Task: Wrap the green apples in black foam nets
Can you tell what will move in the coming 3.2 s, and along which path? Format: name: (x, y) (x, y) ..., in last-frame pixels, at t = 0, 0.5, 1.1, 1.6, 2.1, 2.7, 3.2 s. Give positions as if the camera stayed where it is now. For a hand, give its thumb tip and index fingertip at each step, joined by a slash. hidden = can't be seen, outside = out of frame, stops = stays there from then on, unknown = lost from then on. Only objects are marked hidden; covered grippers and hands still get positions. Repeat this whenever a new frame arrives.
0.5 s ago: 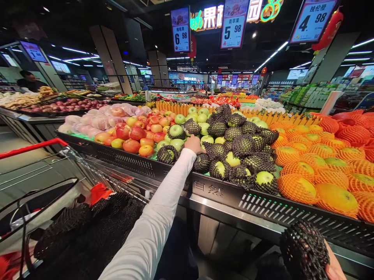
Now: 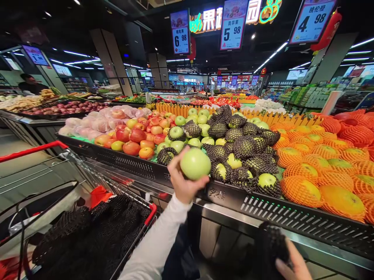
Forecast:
green apple: (195, 164) (232, 235) (233, 258) (233, 255) (220, 239) (231, 244) (238, 236)
black foam net sleeve: hidden (247, 257) (245, 265) (230, 249) (220, 245) (231, 244) (239, 237)
left hand: (211, 181)/(182, 156) (225, 229)/(239, 231) (230, 279)/(252, 259) (217, 233)/(237, 236) (208, 214)/(223, 223) (221, 222)/(232, 224) (237, 245)/(230, 241)

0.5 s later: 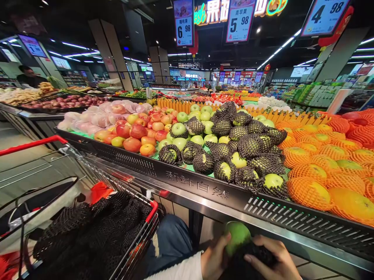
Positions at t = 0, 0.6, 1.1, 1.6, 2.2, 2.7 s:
green apple: (237, 237) (238, 261) (237, 257) (223, 240) (235, 245) (242, 238)
black foam net sleeve: (252, 261) (251, 269) (234, 251) (223, 246) (235, 245) (243, 239)
left hand: (230, 231)/(244, 233) outside/(258, 262) (221, 235)/(241, 238) (211, 215)/(227, 224) (225, 223)/(235, 225) (242, 248)/(234, 243)
right hand: (245, 257)/(248, 246) outside/(258, 265) (241, 232)/(240, 231) (239, 250)/(239, 225) (231, 253)/(234, 223) (239, 254)/(244, 221)

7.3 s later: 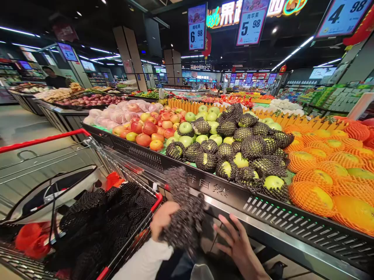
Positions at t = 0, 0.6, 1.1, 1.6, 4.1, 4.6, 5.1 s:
bunch of black foam nets: (182, 214) (226, 243) (246, 183) (226, 127) hidden hidden (258, 154)
left hand: (169, 222)/(165, 223) (221, 239)/(213, 235) (173, 210)/(170, 204) (162, 221)/(161, 210) unknown
right hand: (256, 274)/(228, 218) (215, 257)/(217, 226) (235, 184)/(238, 173) (225, 139)/(226, 114) unknown

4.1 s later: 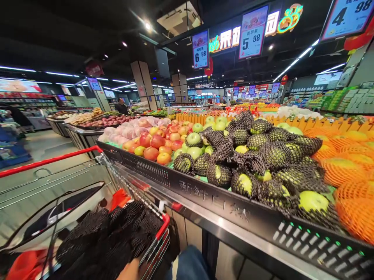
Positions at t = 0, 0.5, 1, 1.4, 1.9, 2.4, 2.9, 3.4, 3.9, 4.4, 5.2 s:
bunch of black foam nets: hidden hidden (284, 163) (218, 134) (232, 144) (203, 115) (209, 113) (209, 113) (211, 130) (223, 136) (225, 159)
green apple: (180, 154) (180, 154) (180, 154) (180, 154) (180, 148) (188, 124) (197, 129) (199, 130) (184, 125) (178, 129) hidden
black foam net sleeve: hidden hidden hidden hidden hidden (192, 124) (201, 133) (198, 132) (185, 128) (178, 131) (236, 118)

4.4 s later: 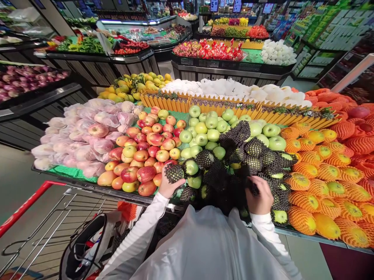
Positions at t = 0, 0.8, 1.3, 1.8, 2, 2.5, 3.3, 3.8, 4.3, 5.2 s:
bunch of black foam nets: (229, 188) (225, 188) (234, 190) (225, 188) (228, 193) (233, 200) (236, 202) (237, 200) (237, 197) hidden
black foam net sleeve: (174, 173) (231, 123) (227, 127) stops
green apple in black net: (191, 167) (191, 167) (191, 167) (191, 167) (191, 167) (191, 166) (226, 169) stops
green apple: (194, 181) (194, 181) (194, 181) (194, 181) (194, 181) (194, 181) (194, 181) (196, 179) (188, 175) (214, 191)
left hand: (185, 177)/(172, 162) (235, 130)/(228, 119) (226, 164)/(226, 155) (216, 180)/(212, 185) (220, 197)/(217, 201) (194, 172)/(188, 157) (229, 176)/(224, 158) (202, 184)/(190, 174) (183, 171)/(188, 172) (212, 190)/(215, 181)
right hand: (249, 187)/(246, 177) (236, 204)/(231, 191) (255, 192)/(256, 183) (235, 192)/(230, 181) (226, 202)/(221, 192) (232, 208)/(233, 200) (250, 202)/(241, 193) (256, 196)/(254, 187) (254, 194)/(254, 195) (222, 213)/(225, 205)

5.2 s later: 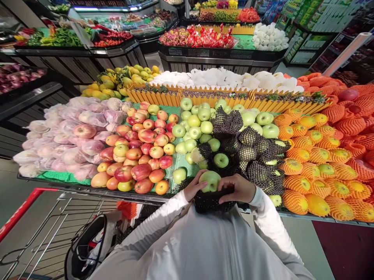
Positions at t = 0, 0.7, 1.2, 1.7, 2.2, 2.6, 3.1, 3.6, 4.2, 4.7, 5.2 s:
green apple: (210, 183) (207, 184) (213, 187) (213, 184) (208, 193) (219, 180) (181, 172) (177, 170) (183, 171) stops
black foam net sleeve: (213, 201) (213, 196) (212, 186) (212, 187) (208, 189) (216, 179) (180, 172) (177, 170) (183, 171) stops
green apple: (179, 175) (179, 175) (179, 175) (179, 175) (179, 175) (181, 175) (160, 157) (161, 158) (179, 159) (206, 184) (212, 192)
black foam net sleeve: hidden hidden hidden hidden hidden hidden hidden hidden (245, 156) (244, 171) (227, 180)
left hand: (208, 182)/(211, 173) (212, 195)/(214, 179) unknown
right hand: (218, 202)/(221, 195) (211, 178)/(213, 180) (219, 188)/(212, 170) (217, 189)/(222, 174) (215, 204)/(222, 168) (236, 185)/(221, 172) (184, 186)/(191, 163) (179, 188)/(182, 164) (240, 163)/(242, 167) (250, 164)/(251, 167) (224, 181)/(224, 183)

